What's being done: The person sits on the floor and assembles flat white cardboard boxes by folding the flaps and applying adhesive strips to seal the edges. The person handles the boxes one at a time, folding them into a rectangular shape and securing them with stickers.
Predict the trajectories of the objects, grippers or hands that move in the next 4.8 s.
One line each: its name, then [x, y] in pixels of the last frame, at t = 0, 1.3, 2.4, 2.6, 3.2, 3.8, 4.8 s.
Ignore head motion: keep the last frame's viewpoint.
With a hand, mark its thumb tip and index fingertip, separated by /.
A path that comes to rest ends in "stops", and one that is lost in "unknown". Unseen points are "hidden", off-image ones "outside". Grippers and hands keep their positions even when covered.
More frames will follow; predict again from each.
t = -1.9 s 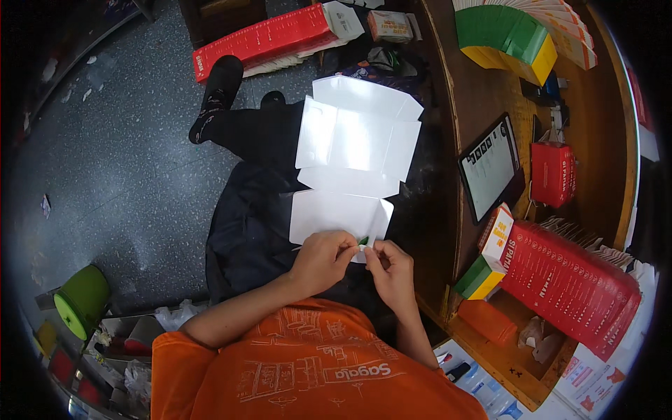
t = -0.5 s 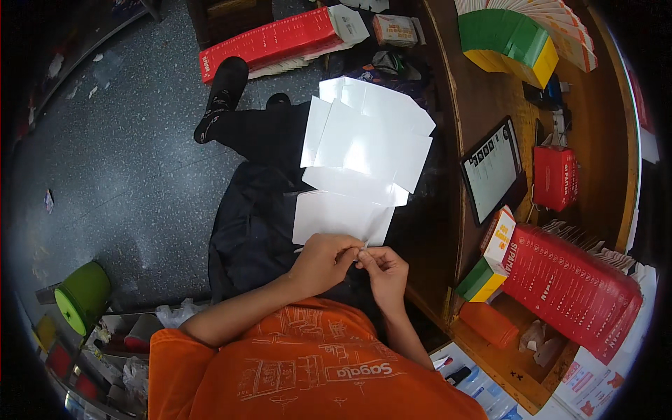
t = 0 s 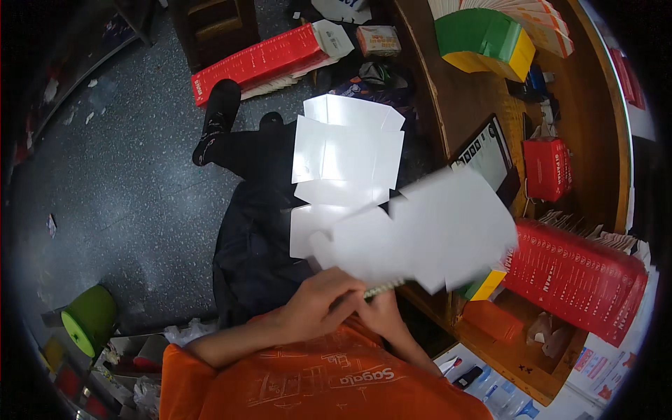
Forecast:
white takeaway box with green, yellow and orange print: [420, 233] [198, 216] [192, 221] [198, 208] [207, 201] [229, 284] [217, 233]
left hand: [359, 298]/[361, 287] [221, 234]/[212, 232] [228, 230]/[219, 217] [236, 220]/[227, 206] [249, 246]/[242, 210] [189, 227]/[177, 204] [199, 195]/[147, 168]
right hand: [349, 290]/[354, 276] [245, 244]/[248, 228] [248, 226]/[250, 221] [260, 219]/[263, 210] [251, 239]/[264, 223] [250, 238]/[245, 220] [258, 238]/[263, 230]

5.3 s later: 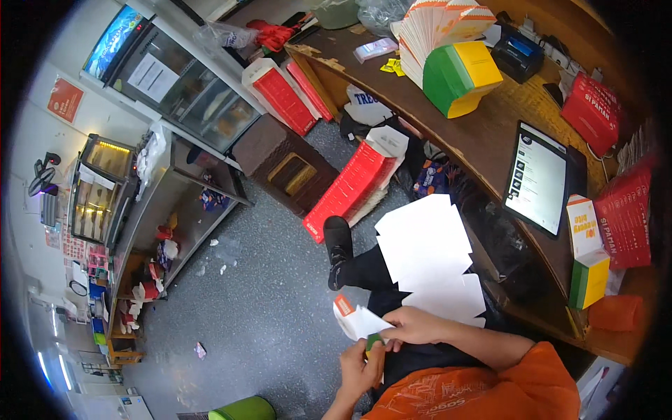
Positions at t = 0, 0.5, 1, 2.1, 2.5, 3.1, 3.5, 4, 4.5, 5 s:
white takeaway box with green, yellow and orange print: [361, 325] [365, 342] [371, 340] [340, 347] [348, 320] [336, 335] [338, 339] [318, 345] [330, 332] [337, 327]
left hand: [384, 346]/[379, 351] [391, 346]/[404, 353] [395, 346]/[403, 348] [355, 351]/[358, 344] [366, 349]/[359, 340] [367, 335]/[362, 333] [354, 335]/[350, 331] [339, 345]/[324, 337] [360, 331]/[357, 323] [369, 331]/[363, 319]
right hand: [384, 334]/[384, 338] [402, 342]/[409, 340] [403, 341]/[408, 343] [364, 350]/[353, 338] [371, 341]/[362, 300] [378, 322]/[375, 313] [360, 330]/[359, 329] [344, 344]/[346, 338] [362, 340]/[360, 337] [371, 339]/[371, 330]

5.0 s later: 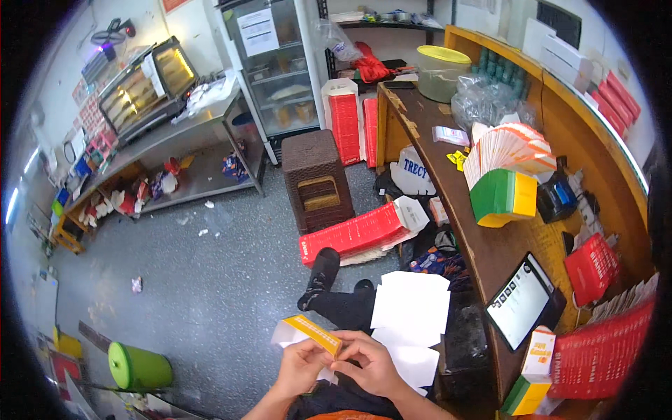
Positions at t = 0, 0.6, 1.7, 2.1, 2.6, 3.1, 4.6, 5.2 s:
white takeaway box with green, yellow and orange print: [310, 338] [306, 333] [298, 337] [295, 336] [287, 341] [298, 359] [308, 374] [322, 380]
left hand: [334, 355]/[334, 343] [330, 362]/[334, 354] [323, 340]/[312, 332] [315, 336]/[307, 330] [307, 342]/[309, 339] [320, 363]/[322, 341] [330, 364]/[335, 371] [350, 380]/[354, 386]
right hand: [335, 362]/[339, 355] [336, 340]/[337, 331] [347, 357]/[343, 340] [340, 352]/[333, 337] [331, 351]/[327, 340] [341, 349]/[342, 347] [337, 378]/[330, 352] [354, 368]/[353, 370]

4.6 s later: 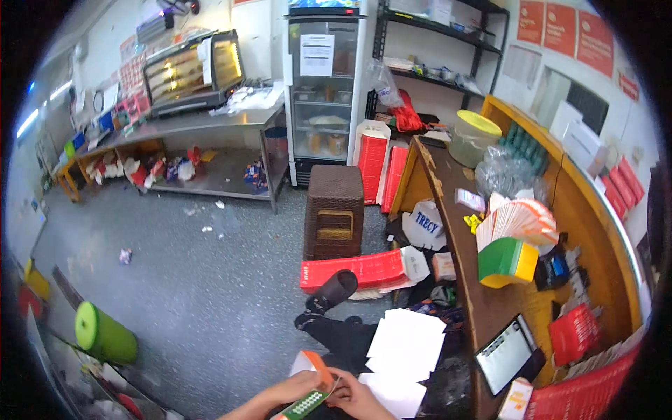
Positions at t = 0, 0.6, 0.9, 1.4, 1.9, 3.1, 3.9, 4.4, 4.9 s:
white takeaway box with green, yellow and orange print: [309, 386] [316, 396] [311, 396] [311, 397] [308, 398] [514, 308] [525, 251] [528, 255] [528, 255]
left hand: [325, 383]/[326, 391] [336, 402]/[338, 409] [327, 405]/[332, 407] [333, 409]/[334, 411] [325, 404]/[324, 401] outside/[386, 416] outside/[404, 411] outside/[406, 408] outside/[411, 402]
right hand: [327, 398]/[325, 372] [342, 391]/[340, 394] [341, 402]/[335, 398] [335, 402]/[330, 394] [327, 403]/[328, 395] [533, 310]/[535, 299] [525, 266]/[538, 260] [437, 374]/[449, 353] [417, 400]/[422, 391]

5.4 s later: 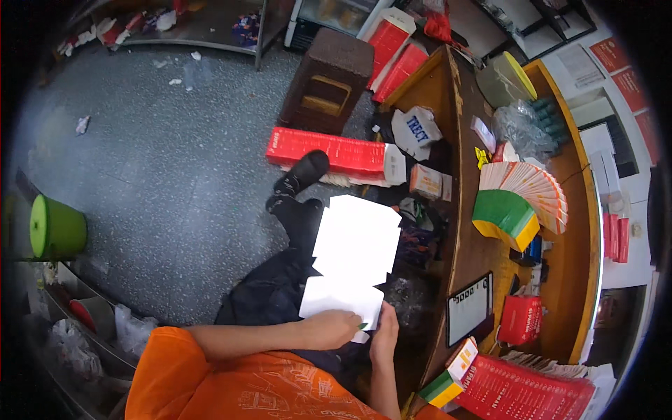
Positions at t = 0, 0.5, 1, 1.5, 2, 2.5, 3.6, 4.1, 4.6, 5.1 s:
white takeaway box with green, yellow and orange print: [352, 265] [344, 258] [347, 259] [349, 259] [353, 258] [345, 258] [347, 256] [380, 250] [308, 215] [298, 235]
left hand: [356, 332]/[353, 329] [350, 319]/[343, 320] [348, 320]/[344, 319] [347, 320]/[345, 318] [346, 320]/[349, 315] [344, 319]/[346, 316] [347, 318]/[349, 314] [347, 343]/[362, 309] [311, 255]/[309, 244] [329, 268]/[333, 266]
right hand: [388, 309]/[377, 303] [362, 318]/[364, 315] [357, 322]/[360, 320] [353, 322]/[356, 320] [354, 322]/[354, 319] [351, 321]/[353, 318] [351, 323]/[356, 320] [361, 313]/[372, 301] [306, 282]/[341, 239] [346, 271]/[354, 263]

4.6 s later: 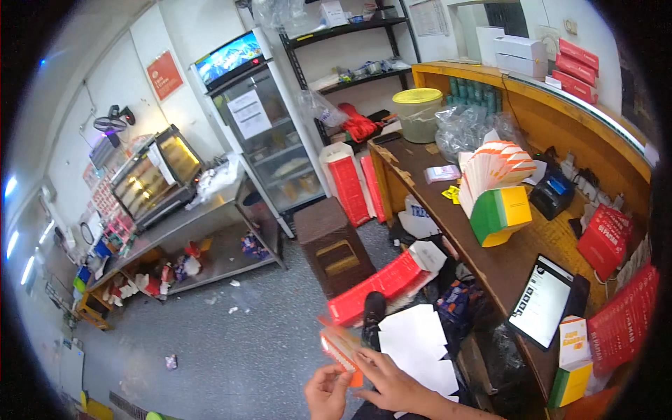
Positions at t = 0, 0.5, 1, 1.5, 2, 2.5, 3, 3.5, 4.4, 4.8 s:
white takeaway box with green, yellow and orange print: [342, 352] [332, 368] [342, 362] [358, 364] [356, 363] [370, 368] [363, 381] [410, 372] [416, 364] [415, 363]
left hand: [349, 373]/[345, 368] [357, 375]/[352, 372] [359, 372]/[356, 369] [371, 370]/[372, 366] [367, 368]/[368, 363] [376, 379]/[374, 367] [333, 359]/[341, 362] [421, 387]/[410, 362] [439, 396]/[438, 399] [442, 398]/[440, 400]
right hand: [357, 391]/[357, 355] [364, 371]/[364, 364] [369, 370]/[369, 367] [377, 375]/[377, 372] [371, 375]/[372, 371] [376, 369]/[380, 356] [369, 378]/[367, 365] [427, 371]/[428, 363] [442, 393]/[450, 393] [446, 397]/[446, 397]

